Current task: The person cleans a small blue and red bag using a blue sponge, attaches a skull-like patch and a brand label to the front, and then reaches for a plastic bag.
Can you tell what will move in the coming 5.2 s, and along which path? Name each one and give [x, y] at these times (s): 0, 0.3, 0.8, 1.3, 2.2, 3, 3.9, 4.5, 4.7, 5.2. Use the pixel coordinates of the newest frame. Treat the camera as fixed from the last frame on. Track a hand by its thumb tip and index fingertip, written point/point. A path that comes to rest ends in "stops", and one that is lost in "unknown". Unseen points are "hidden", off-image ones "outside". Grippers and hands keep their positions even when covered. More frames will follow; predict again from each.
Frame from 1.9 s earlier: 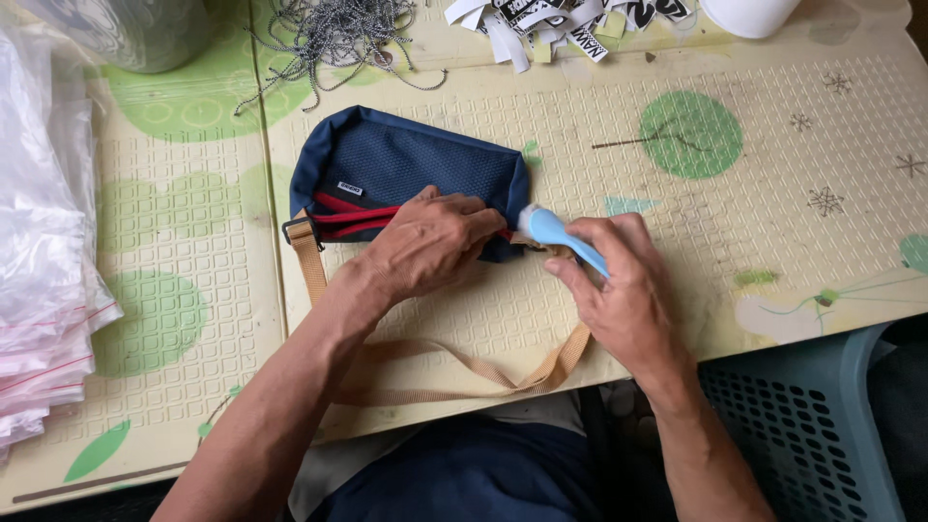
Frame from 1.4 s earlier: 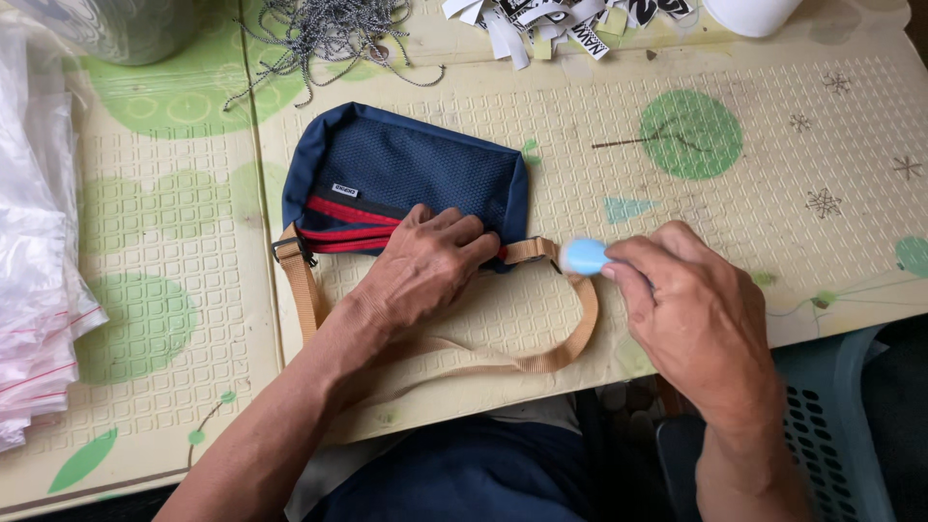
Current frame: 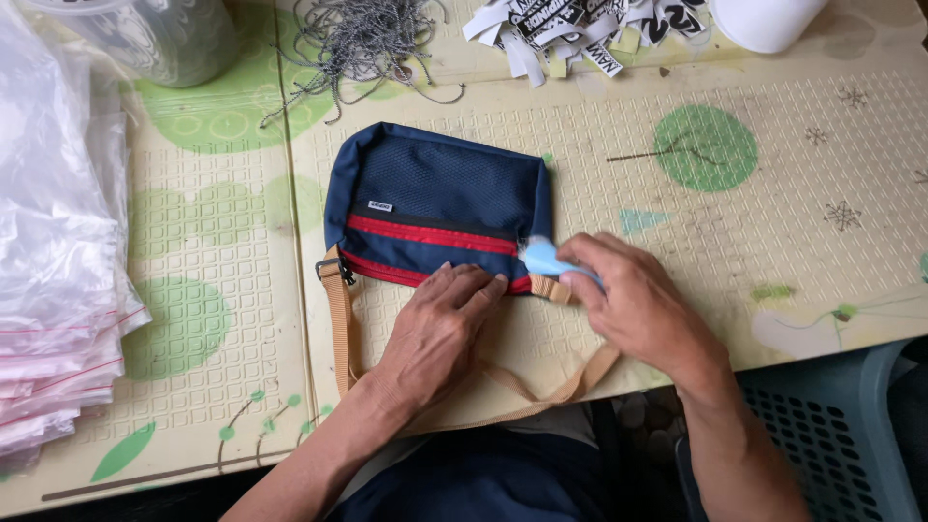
navy and red zip bag with tan strap: [438, 209] [445, 207] [444, 209] [469, 181] [470, 190] [470, 185] [442, 198] stops
small light blue brush: [557, 264] [515, 251] [521, 244] [531, 273] [558, 276] [561, 248] [435, 111] [375, 168] [416, 107] [444, 120]
left hand: [491, 309]/[507, 281] [504, 328]/[526, 286] [413, 273]/[408, 278] [451, 234]/[447, 247] [434, 262]/[429, 274] [441, 248]/[435, 244] [433, 268]/[418, 251] [427, 268]/[408, 255] [430, 267]/[410, 253] [380, 189]/[347, 171]
right hand: [564, 275]/[557, 262] [522, 260]/[517, 243] [540, 265]/[522, 231] [545, 294]/[539, 271] [570, 301]/[566, 272] [565, 274]/[558, 240] [461, 130]/[442, 109] [397, 164]/[379, 159] [435, 122]/[417, 101] [462, 137]/[451, 111]

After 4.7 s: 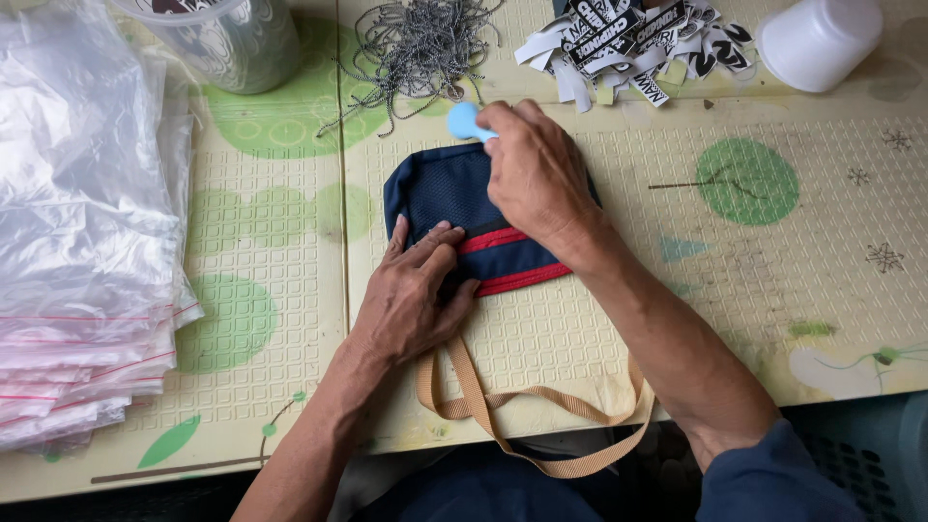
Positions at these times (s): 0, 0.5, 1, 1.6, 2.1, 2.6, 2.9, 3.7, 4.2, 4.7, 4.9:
small light blue brush: [478, 129] [502, 143] [487, 142] [466, 156] [586, 216] [495, 294] [491, 295] [700, 191] [706, 198] stops
left hand: [476, 283]/[457, 268] [436, 205]/[405, 186] [439, 213]/[428, 183] [440, 231]/[428, 196] [459, 221]/[432, 192] [414, 218]/[419, 188] [419, 221]/[418, 183] [427, 214]/[420, 184] [457, 280]/[460, 272] [434, 250]/[430, 243] [439, 250]/[434, 243]
right hand: [491, 143]/[476, 122] [514, 158]/[504, 133] [502, 152]/[494, 138] [478, 164]/[471, 155] [617, 220]/[602, 226] [512, 282]/[497, 287] [512, 294]/[498, 297] [697, 220]/[715, 193] [616, 316]/[616, 280] [541, 306]/[557, 275] [516, 276]/[527, 249]

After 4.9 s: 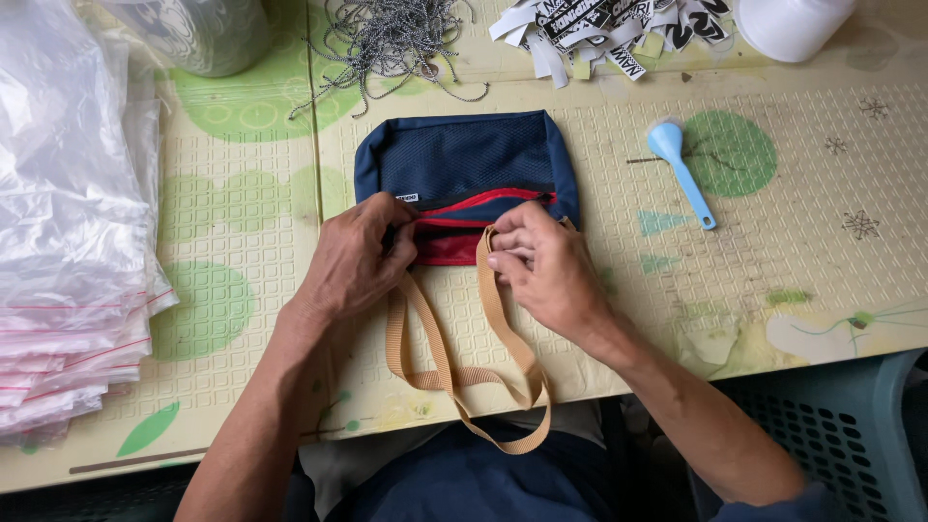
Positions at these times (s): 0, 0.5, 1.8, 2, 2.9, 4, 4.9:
right hand: [491, 254]/[502, 226] [474, 237]/[491, 182] [496, 252]/[489, 181] [525, 218]/[514, 171] [502, 249]/[487, 246] [483, 267]/[453, 278] [537, 202]/[536, 211]

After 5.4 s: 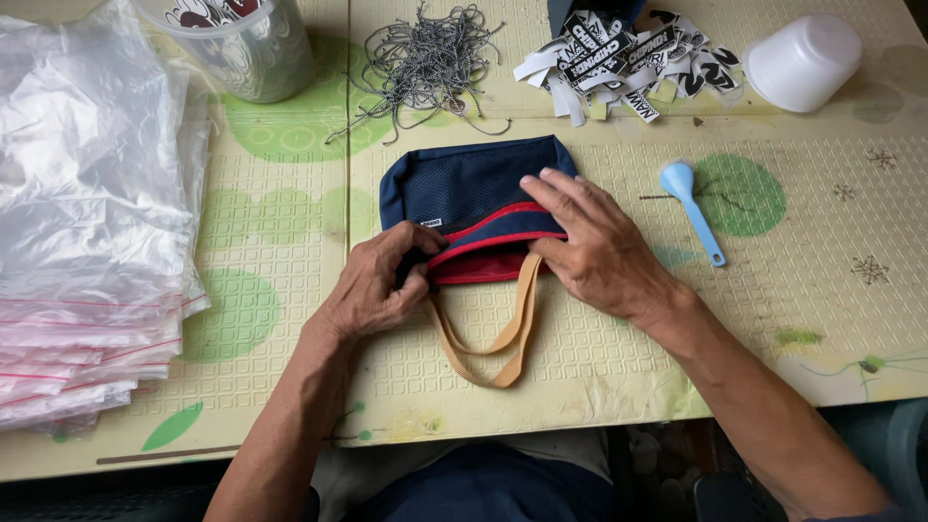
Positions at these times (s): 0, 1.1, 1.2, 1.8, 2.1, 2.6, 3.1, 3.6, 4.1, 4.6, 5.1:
left hand: [430, 267]/[435, 251] [441, 281]/[441, 267] [434, 275]/[437, 265] [402, 274]/[407, 252] [390, 273]/[395, 254] [389, 267]/[394, 250] [406, 262]/[408, 241] [400, 266]/[407, 251] [453, 279]/[454, 266] [495, 273]/[460, 261] [499, 245]/[496, 209]
right hand: [538, 244]/[544, 248] [533, 245]/[544, 256] [538, 234]/[546, 250] [451, 283]/[444, 279] [411, 283]/[417, 268] [414, 279]/[404, 273] [417, 280]/[403, 268] [492, 273]/[487, 271] [540, 267]/[531, 270] [546, 218]/[543, 225] [538, 235]/[526, 205]

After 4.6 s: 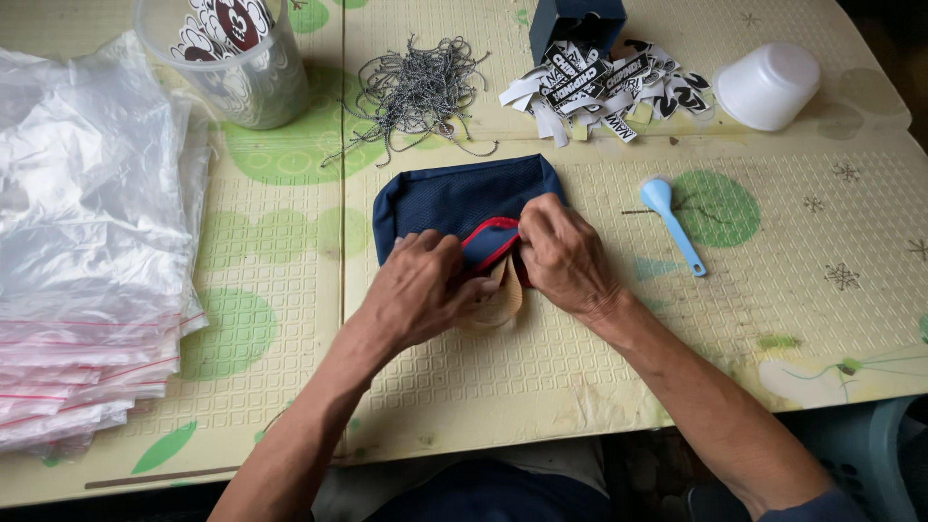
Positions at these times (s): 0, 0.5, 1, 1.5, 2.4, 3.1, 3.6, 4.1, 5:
left hand: [485, 286]/[451, 275] [490, 260]/[486, 226] [503, 258]/[483, 233] [491, 248]/[480, 238] [487, 270]/[475, 249] [488, 275]/[483, 259] [498, 270]/[492, 274] [442, 265]/[438, 272] [434, 307]/[431, 288]
right hand: [533, 234]/[529, 240] [526, 250]/[513, 222] [532, 249]/[521, 223] [507, 271]/[514, 223] [533, 251]/[518, 228] [531, 239]/[520, 227] [512, 249]/[500, 216] [527, 274]/[518, 231] [525, 274]/[521, 280]

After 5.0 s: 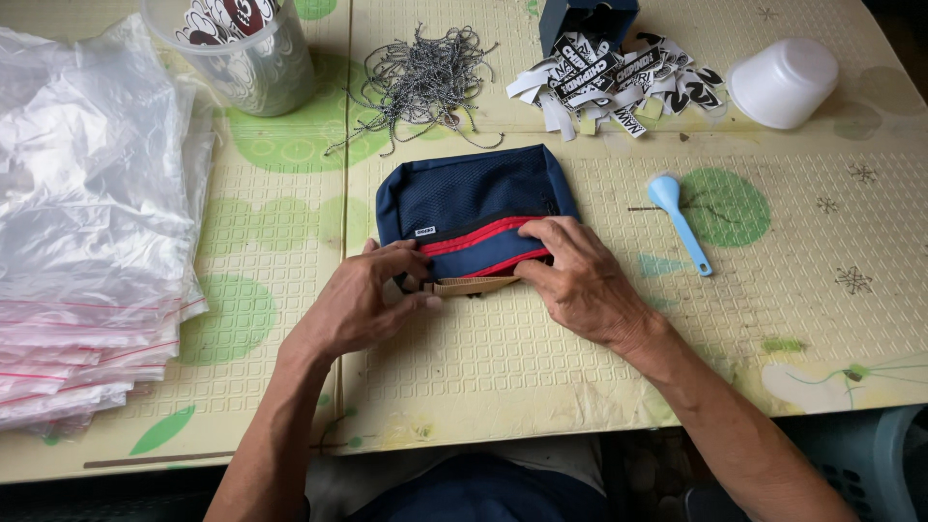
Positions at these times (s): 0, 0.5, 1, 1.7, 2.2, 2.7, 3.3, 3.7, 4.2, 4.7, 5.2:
left hand: [432, 297]/[430, 278] [422, 295]/[425, 280] [453, 295]/[455, 291] [456, 288]/[443, 289] [489, 288]/[480, 267] [506, 276]/[502, 269] [515, 284]/[504, 266] [513, 281]/[503, 265] [516, 281]/[508, 271] [523, 279]/[511, 263] [514, 257]/[516, 248]
right hand: [526, 267]/[522, 273] [555, 255]/[558, 261] [518, 262]/[509, 256] [495, 276]/[498, 267] [562, 268]/[578, 267] [556, 256]/[575, 237] [557, 251]/[565, 212] [542, 293]/[570, 228] [554, 255]/[551, 218] [549, 226]/[572, 223] [555, 259]/[563, 237]

